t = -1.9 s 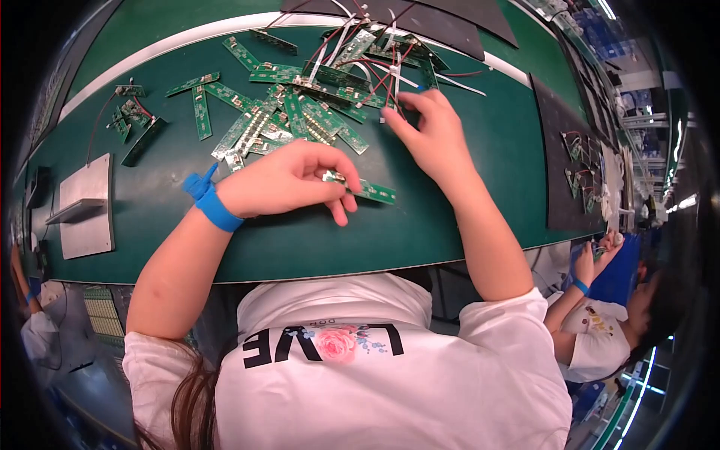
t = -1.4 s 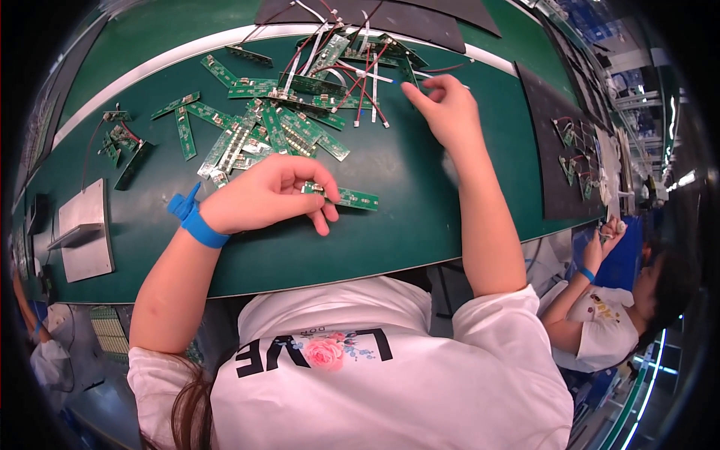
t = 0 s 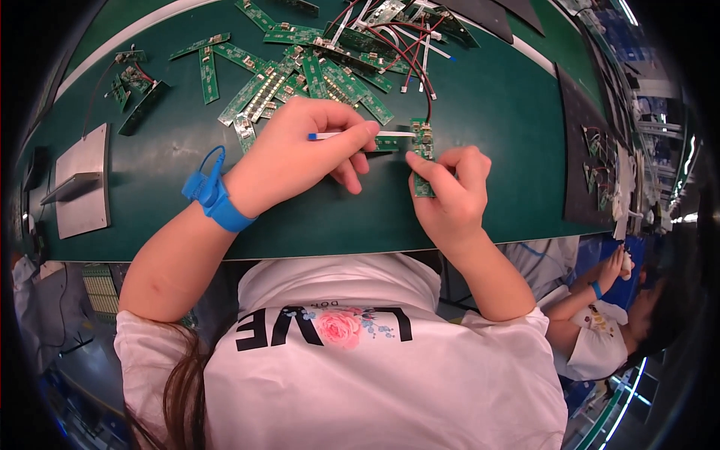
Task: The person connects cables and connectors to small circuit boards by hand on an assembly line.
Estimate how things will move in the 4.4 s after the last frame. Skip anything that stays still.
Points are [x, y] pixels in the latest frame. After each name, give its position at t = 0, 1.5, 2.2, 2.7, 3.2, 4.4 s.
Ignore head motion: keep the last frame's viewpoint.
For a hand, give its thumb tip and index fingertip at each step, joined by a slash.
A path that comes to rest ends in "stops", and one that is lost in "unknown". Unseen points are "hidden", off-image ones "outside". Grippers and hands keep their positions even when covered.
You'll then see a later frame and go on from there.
narrow green circuit board: [382, 144] [374, 101] [368, 91] [374, 102] [368, 110] [362, 102]
green circuit board with ribbon cable and wires: [423, 157] [433, 138] [423, 123] [412, 141] [401, 159] [399, 144]
left hand: [374, 128]/[368, 147] [359, 120]/[369, 86] [343, 113]/[333, 66] [344, 110]/[357, 93] [342, 114]/[358, 98] [345, 108]/[353, 90]
right hand: [420, 181]/[412, 159] [404, 117]/[410, 116] [401, 123]/[401, 117] [399, 118]/[399, 109] [396, 123]/[396, 116] [411, 84]/[420, 69]

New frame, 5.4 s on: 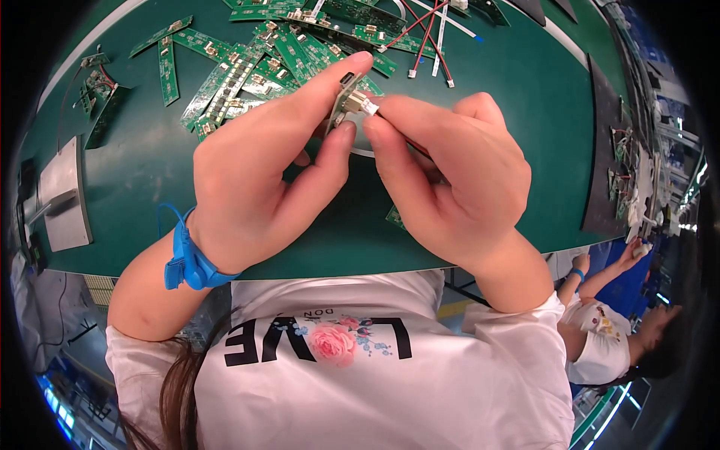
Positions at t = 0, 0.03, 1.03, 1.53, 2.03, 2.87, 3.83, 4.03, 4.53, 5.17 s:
narrow green circuit board: [341, 103] [339, 104] [427, 126] [564, 98] stops
green circuit board with ribbon cable and wires: [397, 214] [396, 214] [472, 175] [539, 173] [574, 173] stops
narrow green circuit board: hidden hidden hidden [294, 67] [358, 97] [383, 182] [345, 187] [350, 201] [328, 196] [366, 114]
green circuit board with ribbon cable and wires: hidden hidden hidden hidden hidden [415, 12] [370, 106] [385, 129] [417, 130] [459, 133]
left hand: [318, 136]/[344, 72] [316, 137]/[344, 74] [349, 149]/[379, 92] [296, 75]/[293, 62] [321, 103]/[297, 19] [349, 211]/[350, 187] [357, 225]/[365, 211] [370, 233]/[370, 224] [361, 218]/[360, 227] [336, 139]/[364, 84]
right hand: [378, 127]/[373, 117] [380, 126]/[374, 117] [471, 103]/[471, 100] [542, 81]/[562, 67] [404, 104]/[393, 152] [402, 23]/[419, 22] [444, 123]/[377, 116] [439, 127]/[376, 107] [380, 196]/[380, 194] [414, 137]/[417, 135]

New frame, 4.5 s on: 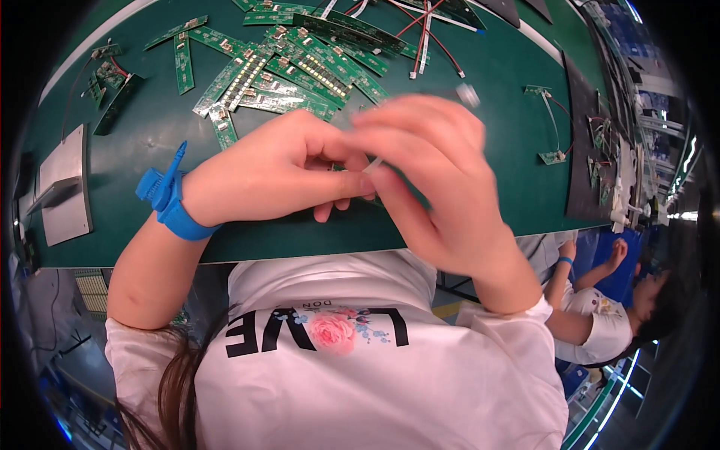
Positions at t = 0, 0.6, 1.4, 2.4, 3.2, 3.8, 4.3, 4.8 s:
narrow green circuit board: [338, 169] [369, 102] [357, 107] [351, 105] [358, 88] [326, 66] [312, 73] [343, 86]
green circuit board with ribbon cable and wires: [412, 115] [448, 121] [436, 122] [422, 118] [418, 113] [413, 139] [380, 144] hidden
left hand: [367, 186]/[365, 197] [346, 119]/[368, 77] [338, 110]/[356, 92] [348, 114]/[359, 95] [345, 98]/[349, 78] [313, 47]/[326, 42] [322, 61]/[331, 39] [332, 106]/[355, 52]
right hand: [386, 160]/[386, 157] [410, 119]/[412, 117] [397, 111]/[397, 111] [385, 115]/[388, 110] [403, 53]/[411, 56] [433, 50]/[439, 52] [444, 87]/[398, 83] [371, 108]/[377, 101]

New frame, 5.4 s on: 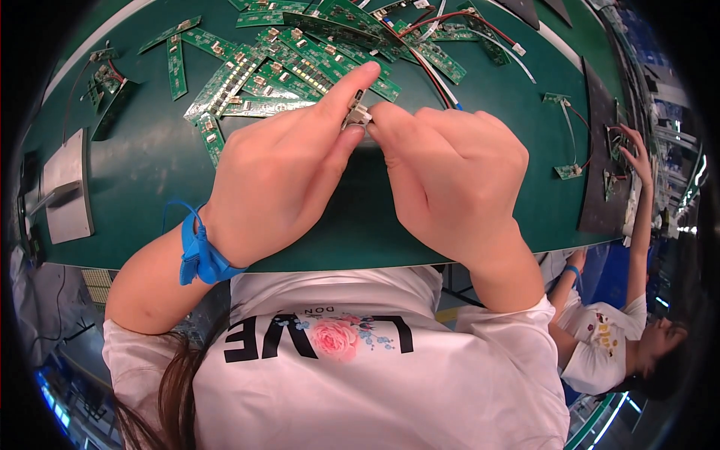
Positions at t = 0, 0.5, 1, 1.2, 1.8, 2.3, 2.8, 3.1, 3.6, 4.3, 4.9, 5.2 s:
narrow green circuit board: [354, 110] [345, 159] [561, 95] stops
green circuit board with ribbon cable and wires: hidden [477, 148] [559, 168] [565, 173] stops
narrow green circuit board: hidden hidden [314, 101] [313, 99] [390, 98] [374, 142] [367, 152] [371, 145] [368, 135] [362, 180] [376, 190] [373, 180]
green circuit board with ribbon cable and wires: [452, 34] [452, 34] [452, 34] [452, 34] [452, 34] [452, 34] [452, 34] [450, 24] [460, 27] [464, 152] [404, 145] [421, 183]
left hand: [329, 131]/[365, 71] [349, 175]/[393, 114] [327, 107]/[330, 81] [320, 93]/[326, 76] [325, 102]/[338, 35] [326, 177]/[341, 158] [326, 186]/[329, 168] [339, 181]/[342, 155] [332, 170]/[338, 145] [339, 198]/[350, 194] [360, 194]/[352, 202] [357, 164]/[348, 188]
right hand: [394, 149]/[386, 126] [413, 184]/[408, 177] [588, 104]/[592, 106] [441, 122]/[461, 119] [445, 73]/[442, 68] [411, 106]/[415, 104] [406, 100]/[408, 105] [467, 34]/[479, 24] [453, 31]/[456, 21] [499, 114]/[506, 88] [417, 151]/[403, 131] [392, 163]/[389, 137]

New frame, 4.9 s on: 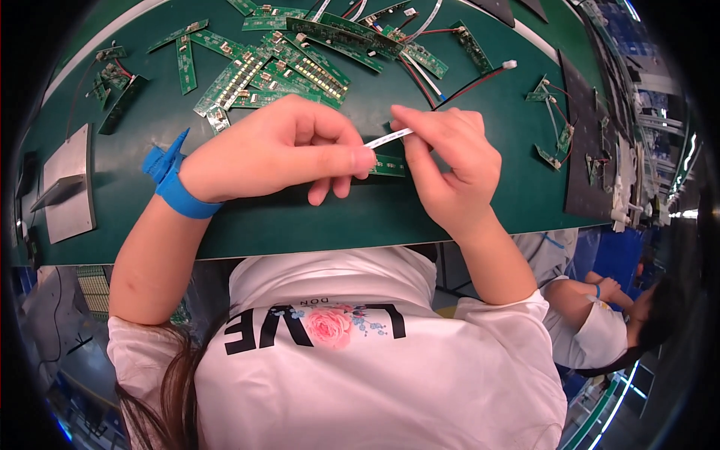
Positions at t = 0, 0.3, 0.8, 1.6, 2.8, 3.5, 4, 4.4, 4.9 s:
narrow green circuit board: [377, 165] [374, 157] [372, 158] [357, 119] [351, 124] [352, 124] [345, 128] [344, 120] [313, 72]
green circuit board with ribbon cable and wires: [399, 126] [416, 157] [398, 178] [429, 78] [425, 123] [421, 121] [422, 110] [423, 102] [373, 108]
left hand: [363, 169]/[355, 179] [360, 142]/[351, 166] [357, 142]/[349, 169] [333, 129]/[345, 104] [336, 125]/[351, 109] [342, 127]/[356, 107] [344, 129]/[350, 110] [340, 117]/[343, 99] [316, 75]/[323, 49]
right hand: [410, 135]/[397, 115] [388, 146]/[386, 119] [430, 84]/[411, 78] [406, 123]/[402, 116] [388, 128]/[391, 121] [386, 127]/[386, 120] [380, 132]/[380, 123] [390, 107]/[435, 113] [425, 72]/[410, 48]

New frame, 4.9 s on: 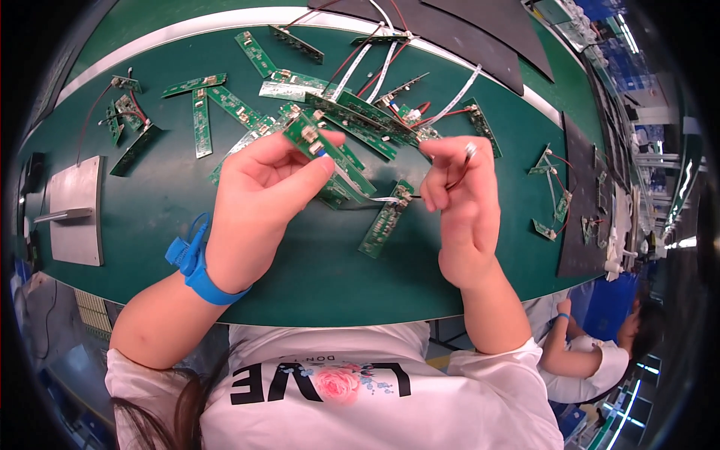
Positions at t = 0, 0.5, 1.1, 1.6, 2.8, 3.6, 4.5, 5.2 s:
narrow green circuit board: [328, 155] [341, 164] [373, 184] [366, 204] [573, 199] stops
green circuit board with ribbon cable and wires: [386, 219] [382, 242] [460, 200] [455, 201] [553, 273] [553, 273] [553, 273] hidden
left hand: [333, 174]/[342, 143] [334, 183]/[349, 147] [347, 214]/[381, 161] [363, 238]/[379, 173] [345, 190]/[358, 172] [192, 270]/[180, 250] [181, 266]/[138, 240] [193, 269]/[147, 245]
right hand: [437, 181]/[426, 154] [391, 213]/[387, 202] [402, 218]/[402, 193] [404, 228]/[399, 206] [610, 202]/[610, 187] unknown

